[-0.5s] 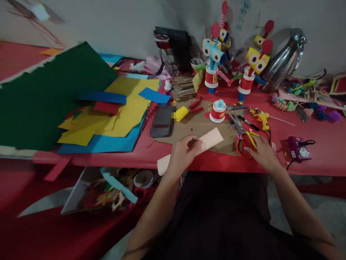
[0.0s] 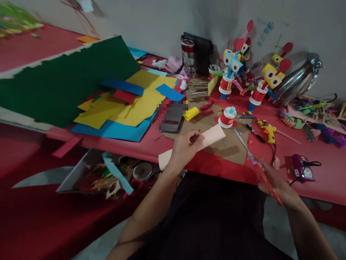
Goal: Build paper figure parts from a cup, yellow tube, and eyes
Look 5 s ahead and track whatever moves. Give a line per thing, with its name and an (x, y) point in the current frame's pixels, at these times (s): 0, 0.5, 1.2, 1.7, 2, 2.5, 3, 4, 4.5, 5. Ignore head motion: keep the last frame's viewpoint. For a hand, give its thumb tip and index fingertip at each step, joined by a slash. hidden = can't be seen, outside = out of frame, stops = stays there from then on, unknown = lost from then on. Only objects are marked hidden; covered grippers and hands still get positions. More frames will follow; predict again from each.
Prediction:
long beige paper strip: (195, 146) (203, 146) (204, 145) (204, 148) (185, 151) (126, 83) (133, 92) stops
red and yellow handled scissors: (257, 164) (241, 170) (241, 168) (240, 164) (239, 163) (250, 159) (252, 157) (260, 151) stops
small beige paper piece: hidden hidden hidden hidden (224, 135) (224, 135) (224, 135) (239, 111) (238, 117) (236, 118)
left hand: (202, 137)/(201, 140) (209, 138)/(208, 141) (211, 138)/(209, 142) (212, 140)/(211, 144) (199, 139)/(201, 140) (151, 92)/(148, 86) (215, 132)/(214, 130) (237, 115)/(234, 115) (236, 121)/(234, 121) (237, 122)/(232, 121)
right hand: (253, 183)/(251, 158) (243, 187)/(234, 169) (236, 180)/(235, 165) (235, 174)/(233, 163) (234, 171)/(233, 162) (252, 169)/(251, 160) (253, 165)/(253, 155) (239, 117)/(238, 120) (236, 119)/(236, 124) (236, 122)/(239, 121)

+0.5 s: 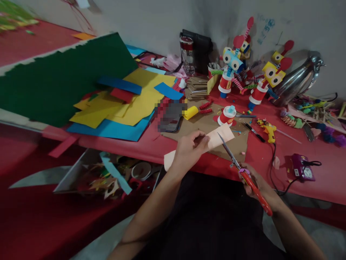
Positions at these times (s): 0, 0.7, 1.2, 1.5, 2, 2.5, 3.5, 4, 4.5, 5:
long beige paper strip: (202, 146) (204, 145) (203, 148) (184, 151) (123, 81) (130, 90) stops
red and yellow handled scissors: (241, 170) (241, 168) (240, 164) (239, 163) (250, 159) (252, 156) (260, 150) stops
small beige paper piece: hidden hidden hidden (223, 134) (223, 134) (223, 134) (239, 110) (238, 116) (235, 117) (234, 118)
left hand: (208, 137)/(207, 141) (210, 137)/(208, 141) (211, 139)/(210, 143) (198, 139)/(201, 139) (149, 90)/(146, 84) (214, 131)/(213, 129) (237, 114)/(234, 114) (236, 120)/(234, 120) stops
right hand: (242, 187)/(233, 168) (235, 180)/(234, 165) (235, 174)/(232, 163) (234, 171)/(233, 162) (252, 168)/(251, 159) (252, 165)/(253, 155) (239, 116)/(238, 119) (236, 118)/(236, 123) (236, 121)/(239, 120) (233, 122)/(233, 124)

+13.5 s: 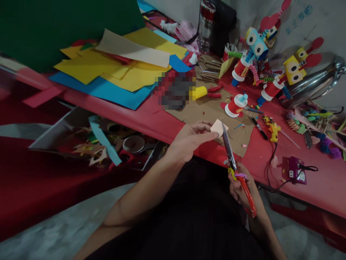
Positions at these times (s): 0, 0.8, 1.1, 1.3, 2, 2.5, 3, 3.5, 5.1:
red and yellow handled scissors: (235, 170) (233, 170) (232, 171) (232, 171) (235, 171) (235, 172) (235, 172) (235, 173) (246, 160)
small beige paper piece: (217, 128) (216, 127) (216, 127) (216, 126) (220, 133) (219, 132) (217, 131) (216, 130) (210, 126)
left hand: (221, 134)/(216, 136) (216, 132)/(213, 133) (217, 130)/(212, 131) (221, 130)/(219, 131) (226, 139)/(225, 138) (224, 137)/(222, 138) (222, 135)/(219, 136) (218, 133)/(217, 135) (211, 129)/(208, 130)
right hand: (230, 180)/(227, 166) (230, 179)/(225, 167) (234, 172)/(224, 170) (231, 178)/(224, 169) (233, 178)/(227, 169) (235, 182)/(226, 169) (233, 183)/(224, 171) (230, 182)/(225, 171) (240, 162)/(243, 154)

